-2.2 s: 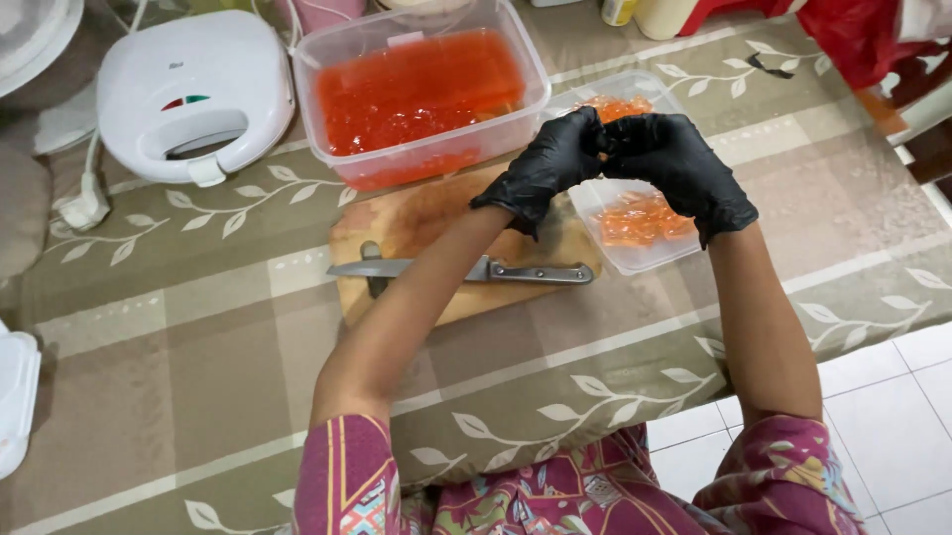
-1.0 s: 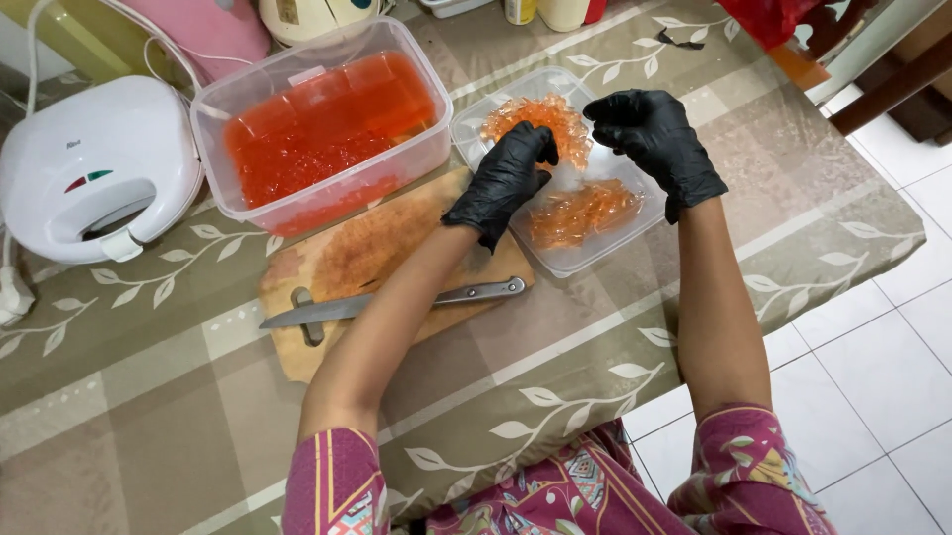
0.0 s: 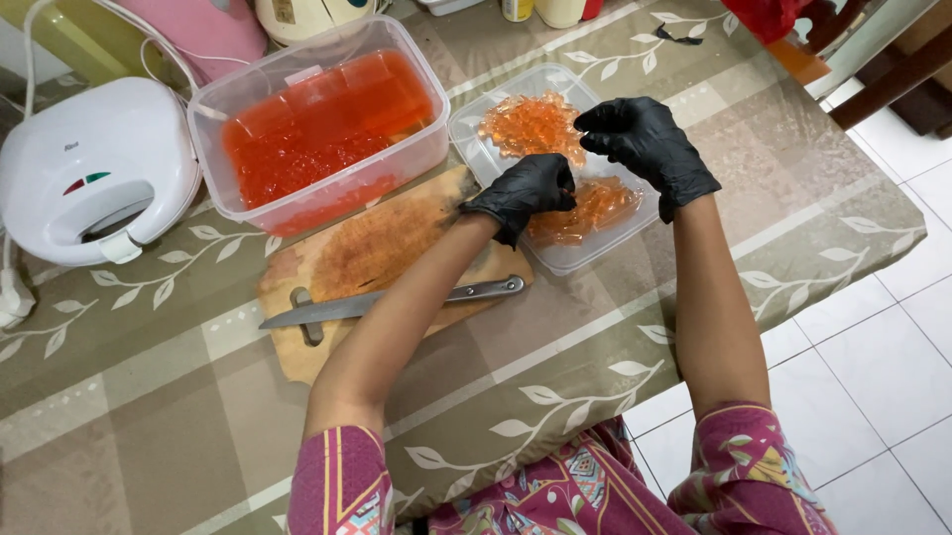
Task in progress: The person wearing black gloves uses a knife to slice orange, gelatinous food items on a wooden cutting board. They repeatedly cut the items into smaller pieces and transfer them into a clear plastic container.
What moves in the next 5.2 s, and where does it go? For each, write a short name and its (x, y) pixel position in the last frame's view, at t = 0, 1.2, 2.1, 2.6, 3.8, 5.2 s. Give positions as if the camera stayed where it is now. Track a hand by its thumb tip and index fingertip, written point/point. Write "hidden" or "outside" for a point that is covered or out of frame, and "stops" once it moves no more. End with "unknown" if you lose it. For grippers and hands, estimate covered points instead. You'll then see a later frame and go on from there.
kitchen knife: (399, 302) (399, 302) (399, 302) (392, 303) (466, 292) (470, 297)
left hand: (572, 207)/(568, 188) (426, 215)/(420, 207) (373, 259)/(363, 252) (355, 260)/(341, 253) (394, 253)/(378, 239) (402, 250)/(386, 235)
right hand: (584, 140)/(576, 124) (520, 177)/(516, 166) (424, 268)/(417, 250) (411, 317)/(397, 296) (470, 305)/(441, 266) (462, 310)/(449, 276)

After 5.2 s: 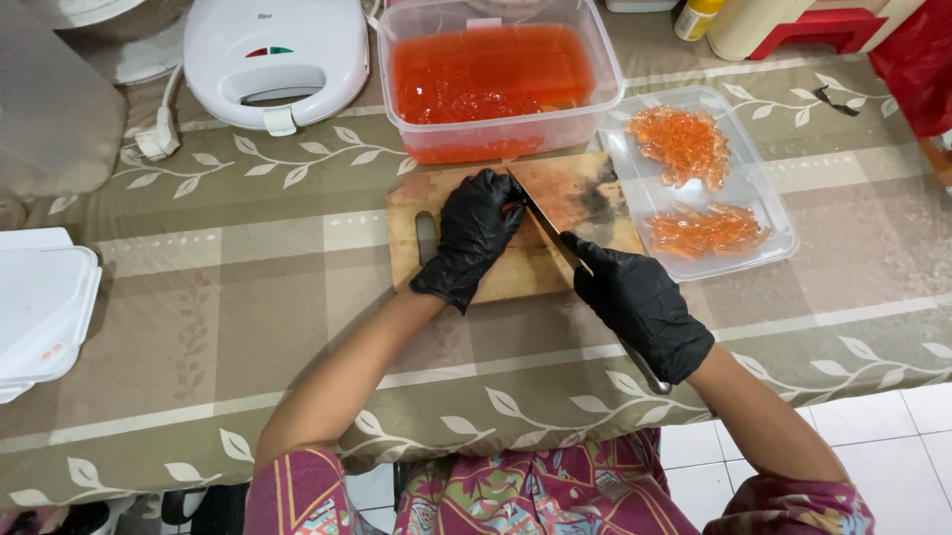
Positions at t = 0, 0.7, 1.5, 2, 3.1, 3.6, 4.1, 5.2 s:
kitchen knife: (582, 267) (588, 279) (575, 276) (579, 283) (570, 288) (520, 272) (504, 248) (509, 255)
left hand: (523, 207)/(514, 188) (515, 206)/(505, 188) (509, 211)/(504, 196) (502, 219)/(493, 205) (502, 208)/(493, 203) (487, 166)/(473, 162) (496, 218)/(499, 191) (509, 208)/(505, 183)
right hand: (579, 274)/(574, 240) (589, 291)/(581, 250) (574, 275)/(561, 240) (583, 288)/(570, 249) (570, 292)/(557, 255) (552, 269)/(522, 237) (512, 265)/(491, 252) (506, 205)/(502, 189)

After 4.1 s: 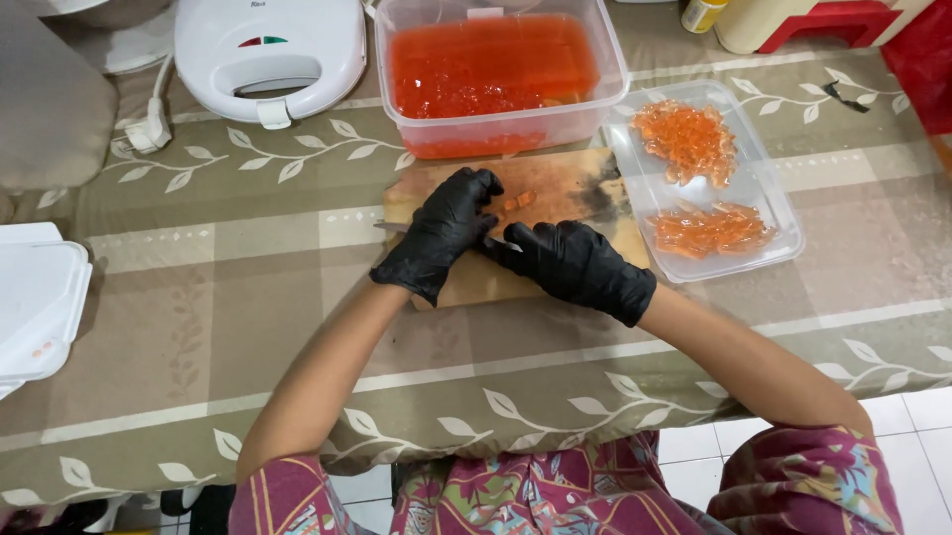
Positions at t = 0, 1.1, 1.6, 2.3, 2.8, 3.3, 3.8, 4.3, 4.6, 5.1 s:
orange jelly strip: (513, 204) (512, 200) hidden hidden (721, 137) hidden hidden hidden hidden hidden
left hand: (497, 215)/(500, 187) (511, 204)/(507, 178) (514, 197)/(501, 179) (591, 175)/(585, 140) (699, 136)/(711, 124) (699, 132)/(723, 133) (591, 182)/(594, 170) (550, 192)/(566, 178) (555, 194)/(579, 174) (616, 189)/(640, 147)
right hand: (513, 265)/(492, 251) (508, 202)/(503, 186) (494, 213)/(507, 187) (582, 179)/(582, 137) (730, 145)/(735, 114) (730, 141)/(735, 114) (741, 181)/(731, 169) (739, 187)/(731, 173) (745, 189)/(737, 170) (750, 214)/(742, 194)

